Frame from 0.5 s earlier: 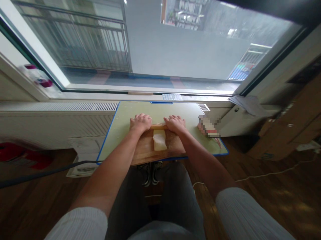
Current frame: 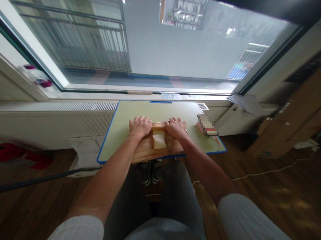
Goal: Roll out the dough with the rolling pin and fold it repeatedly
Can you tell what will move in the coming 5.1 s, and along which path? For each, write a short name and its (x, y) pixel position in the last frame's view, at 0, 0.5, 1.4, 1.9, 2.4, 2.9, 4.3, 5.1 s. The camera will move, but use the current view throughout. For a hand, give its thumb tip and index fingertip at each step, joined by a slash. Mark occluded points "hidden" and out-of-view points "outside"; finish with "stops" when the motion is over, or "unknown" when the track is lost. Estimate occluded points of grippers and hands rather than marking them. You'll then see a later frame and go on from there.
wooden rolling pin: (158, 129) (159, 132) (159, 128) (159, 132) (161, 137) (160, 141) (161, 141) (159, 137)
left hand: (150, 121)/(150, 121) (150, 126)/(149, 125) (150, 120)/(151, 120) (151, 128)/(151, 127) (150, 140)/(151, 137) (153, 137)/(151, 133) (151, 138)/(151, 135) (154, 127)/(150, 122)
right hand: (167, 121)/(168, 121) (167, 126)/(169, 123) (166, 121)/(168, 121) (167, 129)/(170, 125) (173, 139)/(172, 135) (170, 137)/(171, 134) (172, 140)/(173, 133) (165, 127)/(169, 123)

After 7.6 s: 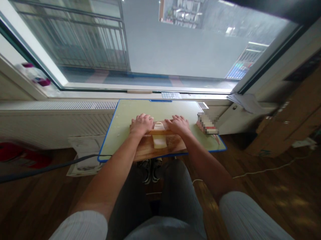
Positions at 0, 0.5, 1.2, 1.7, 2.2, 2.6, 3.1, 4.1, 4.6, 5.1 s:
left hand: (152, 118)/(151, 119) (153, 127)/(151, 123) (151, 118)/(151, 118) (152, 120)/(151, 119) (152, 129)/(151, 125) (152, 124)/(151, 122) (151, 118)/(150, 118) (152, 123)/(151, 122) (150, 115)/(149, 116) (152, 125)/(151, 124)
right hand: (166, 119)/(171, 118) (170, 129)/(172, 123) (167, 120)/(171, 117) (169, 122)/(171, 118) (170, 130)/(172, 124) (168, 125)/(170, 121) (167, 120)/(169, 118) (167, 125)/(169, 122) (165, 119)/(169, 116) (166, 128)/(170, 123)

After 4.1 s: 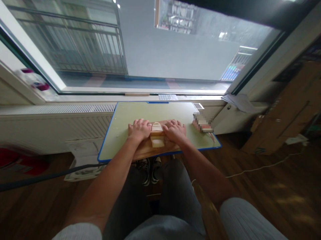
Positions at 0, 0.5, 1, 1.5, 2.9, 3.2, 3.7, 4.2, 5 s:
left hand: (150, 124)/(149, 123) (148, 116)/(147, 117) (150, 126)/(149, 125) (150, 126)/(149, 126) (150, 122)/(149, 123) (150, 121)/(149, 120) (150, 121)/(148, 120) (150, 122)/(148, 121) (151, 126)/(149, 123)

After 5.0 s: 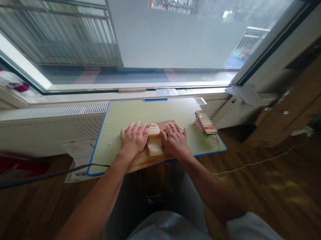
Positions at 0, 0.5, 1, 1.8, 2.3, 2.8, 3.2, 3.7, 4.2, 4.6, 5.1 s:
wooden rolling pin: (154, 136) (154, 130) (155, 139) (153, 129) (154, 133) (155, 139) (154, 133) (153, 129) (155, 136) (155, 138) (154, 131)
left hand: (147, 130)/(145, 125) (147, 120)/(145, 119) (147, 135)/(145, 129) (146, 120)/(145, 119) (147, 126)/(146, 124) (148, 137)/(145, 129) (147, 125)/(146, 123) (146, 119)/(146, 120) (148, 130)/(147, 127) (148, 136)/(146, 129) (147, 122)/(146, 122)
right hand: (162, 131)/(165, 125) (160, 122)/(162, 121) (163, 137)/(167, 128) (158, 120)/(162, 119) (159, 126)/(162, 126) (164, 139)/(167, 130) (160, 126)/(163, 124) (159, 121)/(161, 122) (163, 132)/(165, 126) (164, 137)/(166, 130) (160, 123)/(162, 122)

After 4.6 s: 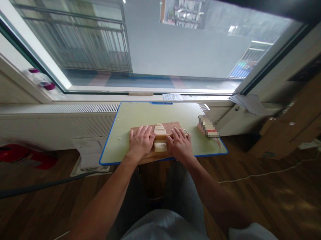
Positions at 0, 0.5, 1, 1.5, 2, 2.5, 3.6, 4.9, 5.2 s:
wooden rolling pin: (160, 137) (159, 131) (159, 130) (161, 136) (160, 135) (159, 128) (160, 136) (161, 145) (160, 142)
left hand: (154, 134)/(153, 128) (154, 122)/(153, 122) (154, 122)/(153, 121) (154, 132)/(153, 127) (155, 130)/(153, 125) (154, 118)/(153, 118) (151, 140)/(151, 137) (151, 141)/(152, 135) (151, 136)/(152, 133)
right hand: (169, 136)/(171, 130) (165, 123)/(167, 123) (166, 123)/(168, 123) (169, 134)/(171, 128) (169, 131)/(170, 126) (164, 119)/(166, 119) (171, 138)/(170, 136) (173, 141)/(172, 135) (172, 136)/(171, 132)

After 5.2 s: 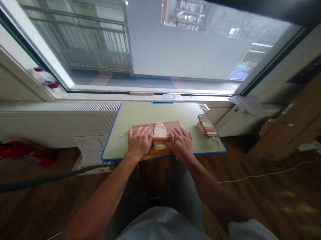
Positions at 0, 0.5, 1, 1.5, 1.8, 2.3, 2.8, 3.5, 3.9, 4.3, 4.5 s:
left hand: (152, 134)/(153, 131) (152, 131)/(151, 125) (151, 131)/(151, 126) (151, 134)/(151, 129) (151, 130)/(151, 125) (152, 126)/(151, 123) (152, 135)/(152, 131) (152, 121)/(151, 121) (151, 129)/(151, 126) (151, 132)/(151, 128) (151, 126)/(151, 124)
right hand: (172, 134)/(171, 130) (170, 131)/(171, 125) (171, 132)/(172, 125) (172, 135)/(172, 128) (170, 131)/(171, 125) (169, 128)/(170, 122) (171, 135)/(172, 129) (169, 124)/(170, 120) (170, 131)/(171, 126) (170, 133)/(171, 128) (169, 128)/(171, 124)

